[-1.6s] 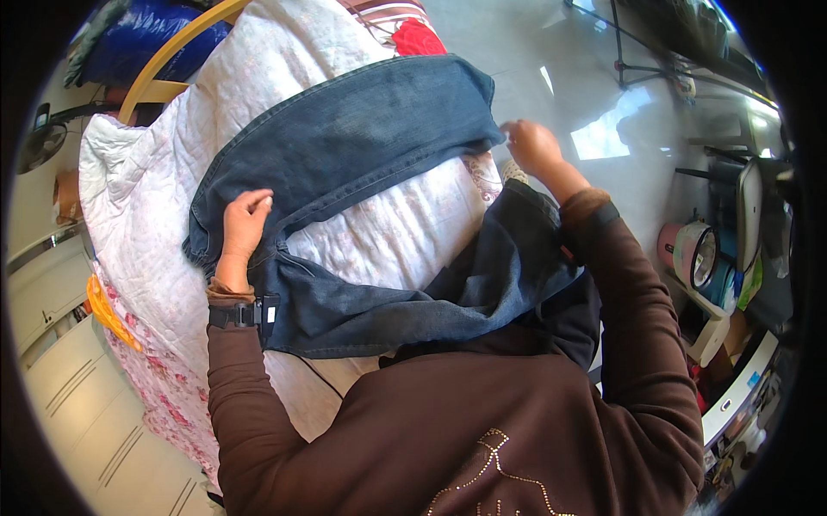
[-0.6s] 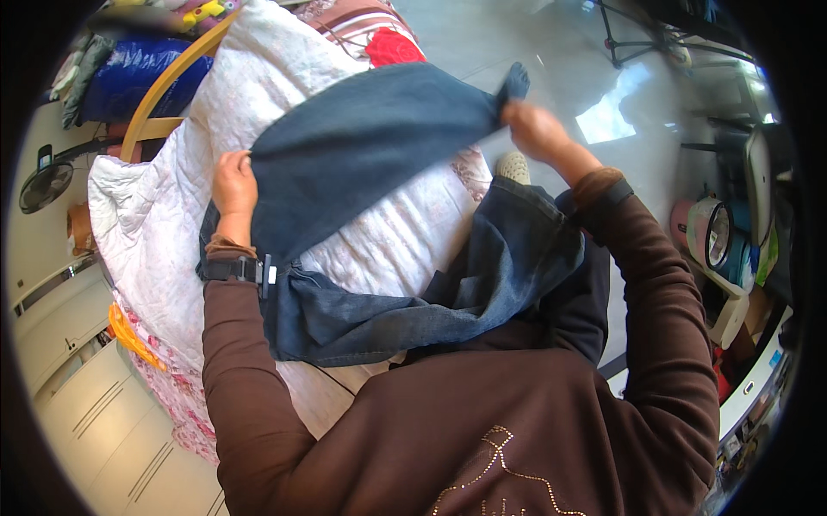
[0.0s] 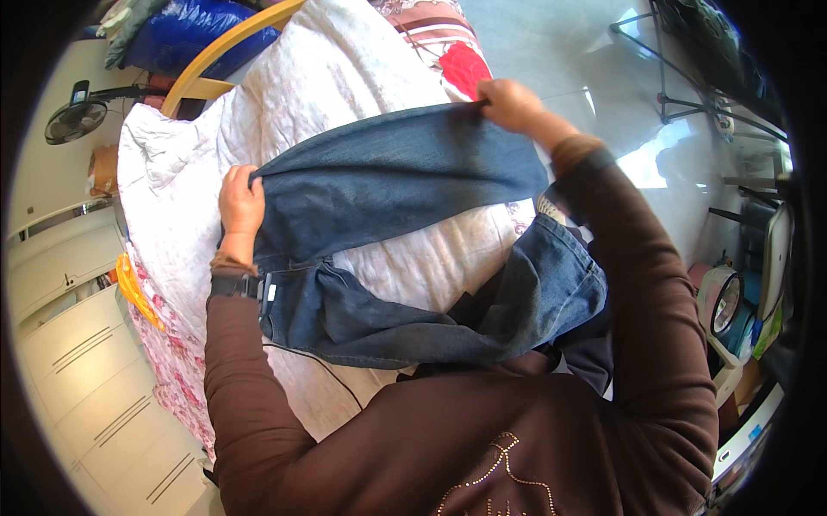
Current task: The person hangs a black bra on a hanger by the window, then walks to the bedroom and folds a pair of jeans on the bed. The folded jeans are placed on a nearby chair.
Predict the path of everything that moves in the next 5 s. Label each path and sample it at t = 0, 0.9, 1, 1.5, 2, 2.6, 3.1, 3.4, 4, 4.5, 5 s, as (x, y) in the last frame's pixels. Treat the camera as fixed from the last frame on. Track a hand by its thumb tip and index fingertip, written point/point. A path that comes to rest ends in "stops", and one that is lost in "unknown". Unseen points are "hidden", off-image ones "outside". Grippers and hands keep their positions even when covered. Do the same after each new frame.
dark grey-blue jeans with green patch: (355, 206) (337, 208) (318, 227) (343, 243) (336, 246) (361, 161) (334, 177) (338, 211) (357, 225) (369, 231) (376, 224)
left hand: (258, 179)/(255, 169) (273, 313)/(271, 316) (275, 304)/(273, 303) (304, 345)/(299, 337) (267, 337)/(269, 332) (244, 269)/(245, 268) (186, 288)/(185, 274) (177, 365)/(171, 356) (308, 316)/(300, 299) (302, 329)/(302, 313) (298, 317)/(300, 305)
right hand: (486, 99)/(481, 91) (535, 341)/(535, 304) (549, 321)/(552, 305) (619, 310)/(621, 288) (625, 316)/(624, 305) (606, 205)/(607, 178) (566, 241)/(569, 214) (510, 210)/(510, 181) (505, 127)/(532, 113) (552, 124)/(550, 121) (530, 144)/(546, 117)

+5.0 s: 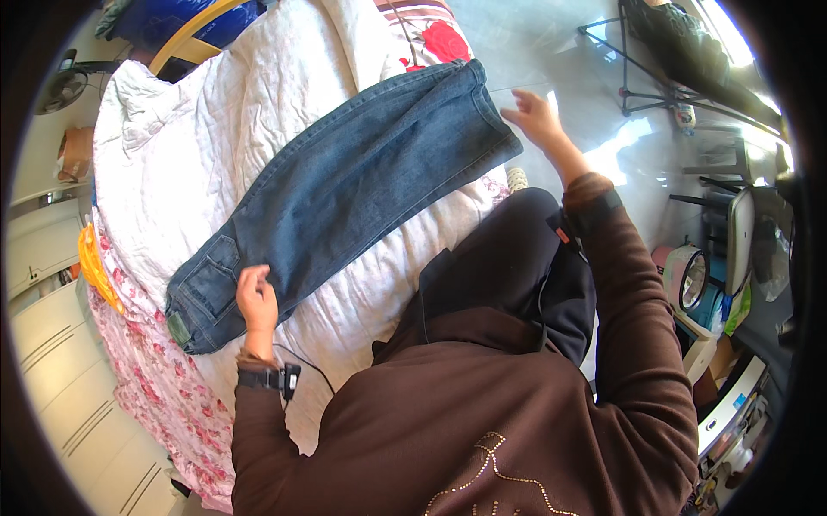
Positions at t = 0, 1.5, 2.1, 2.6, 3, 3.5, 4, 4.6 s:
dark grey-blue jeans with green patch: (349, 187) (348, 175) (315, 203) (321, 213) (337, 220) (380, 179) (365, 123) (444, 159)
left hand: (265, 284)/(267, 270) (250, 167)/(240, 160) (280, 319)/(256, 316) (276, 330)/(257, 323) (283, 333)/(268, 328) (236, 277)/(239, 269) (157, 233)/(161, 215) (270, 191)/(259, 170)
right hand: (501, 111)/(516, 90) (481, 102)/(491, 98) (509, 82)/(504, 75) (541, 73)/(538, 54) (547, 110)/(545, 111) (669, 95)/(664, 84) (752, 156)/(748, 143) (707, 111)/(697, 82)

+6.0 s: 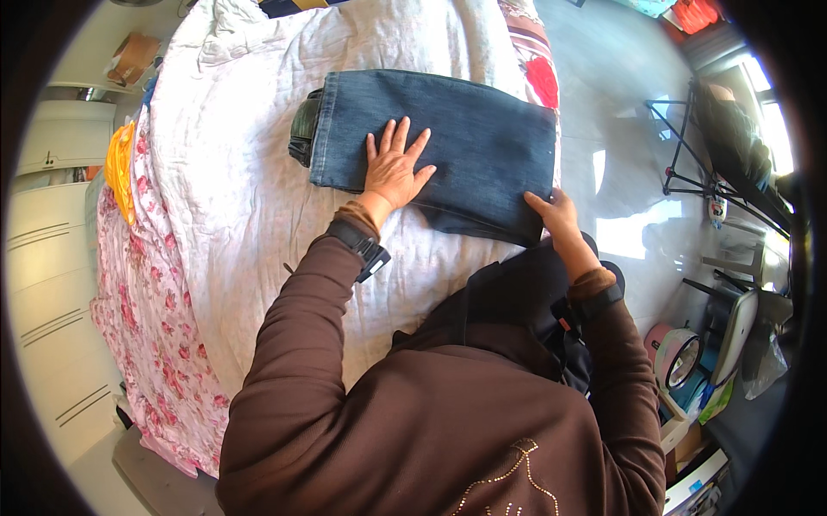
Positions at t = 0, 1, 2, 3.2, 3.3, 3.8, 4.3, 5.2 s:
dark grey-blue jeans with green patch: (446, 148) (407, 159) (444, 168) (740, 244) (747, 243) (794, 226) hidden hidden
left hand: (431, 169)/(428, 132) (351, 144)/(404, 141) (350, 151)/(368, 155) (657, 195)/(650, 218) (659, 198)/(654, 220) (708, 120)/(694, 120) (766, 161)/(753, 134) (761, 158)/(752, 138)
right hand: (527, 194)/(541, 188) (431, 237)/(417, 153) (516, 263)/(513, 243) (720, 280)/(706, 268) (727, 282)/(714, 270) (787, 266)/(778, 257) (780, 248)/(773, 239) (775, 237)/(763, 229)

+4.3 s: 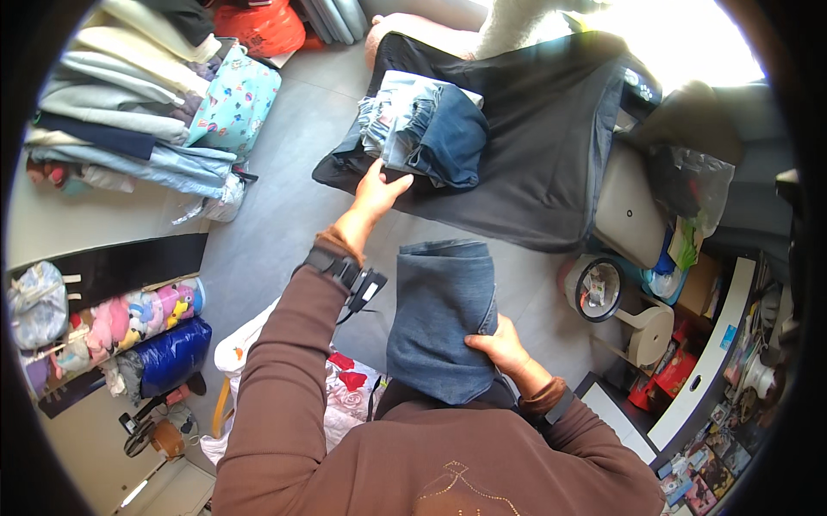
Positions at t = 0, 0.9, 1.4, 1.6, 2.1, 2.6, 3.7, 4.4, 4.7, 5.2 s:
dark grey-blue jeans with green patch: (442, 317) (448, 279) (442, 274) (431, 232) (422, 99) (442, 129) (396, 201) stops
medium blue jeans with pale stitching: (448, 135) (445, 137) (401, 153) (262, 177) (264, 316) (297, 350) (252, 432) (254, 443) (248, 449) (288, 467)
left hand: (411, 180)/(380, 160) (420, 143)/(397, 127) (344, 166)/(346, 155) (205, 230)/(211, 225) (236, 349)/(235, 343) (278, 385)/(273, 373) (273, 484)/(243, 462) (271, 466)/(247, 450) (238, 508)/(233, 491) outside/(237, 513)
right hand: (469, 339)/(467, 316) (464, 318)/(461, 297) (460, 310)/(452, 288) (452, 279)/(440, 256) (454, 127)/(466, 121) (460, 154)/(477, 142) (276, 443)/(266, 431) (266, 447)/(275, 441) (254, 353)/(260, 343) (300, 351)/(304, 322)

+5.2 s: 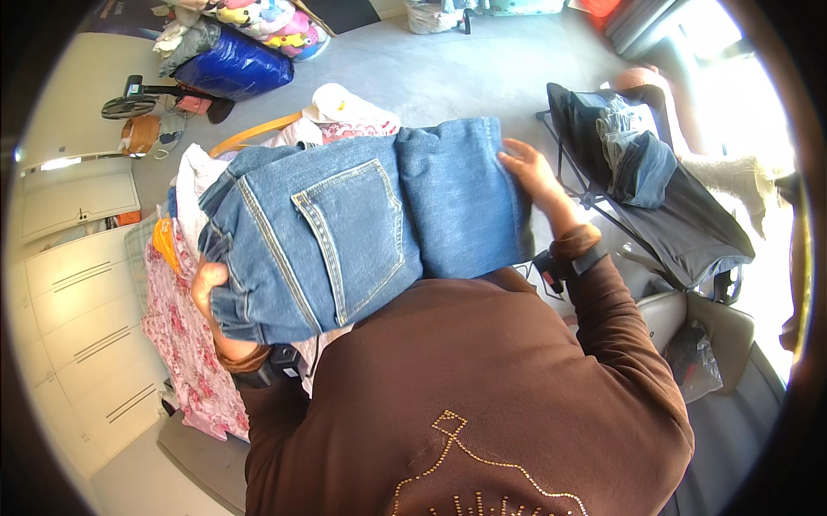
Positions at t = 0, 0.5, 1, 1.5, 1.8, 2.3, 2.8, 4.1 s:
medium blue jeans with pale stitching: (381, 219) (364, 240) (376, 188) (380, 173) (370, 167) (385, 154) (272, 198) (665, 193)
left hand: (213, 273)/(235, 216) (209, 286)/(224, 221) (187, 281)/(189, 259) (189, 247)/(198, 232) (313, 168)/(315, 151) (340, 161)/(343, 138) (154, 230)/(171, 215) (548, 70)/(546, 79)
right hand: (499, 155)/(506, 144) (479, 184)/(463, 197) (549, 146)/(550, 140) (566, 117)/(560, 103) (434, 145)/(422, 126) (365, 227)/(360, 186) (430, 134)/(414, 136) (674, 223)/(671, 222)

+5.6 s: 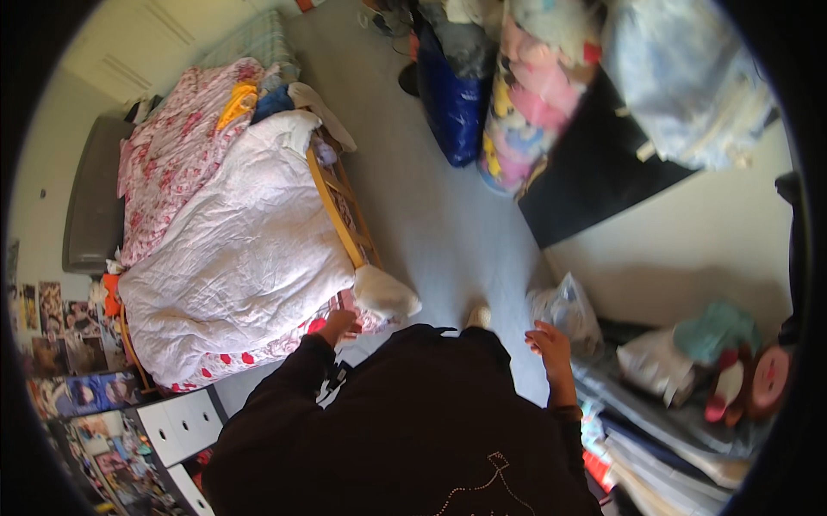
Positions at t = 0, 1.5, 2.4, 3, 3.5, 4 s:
left hand: (358, 313)/(360, 316) (316, 145)/(316, 149) (260, 82)/(262, 87) (265, 68)/(265, 68) (255, 61)/(251, 67) (241, 52)/(244, 56)
right hand: (537, 332)/(535, 323) (357, 33)/(357, 38) (318, 18)/(321, 22) (321, 3)/(322, 5) (313, 10)/(315, 12) (303, 9)/(305, 11)

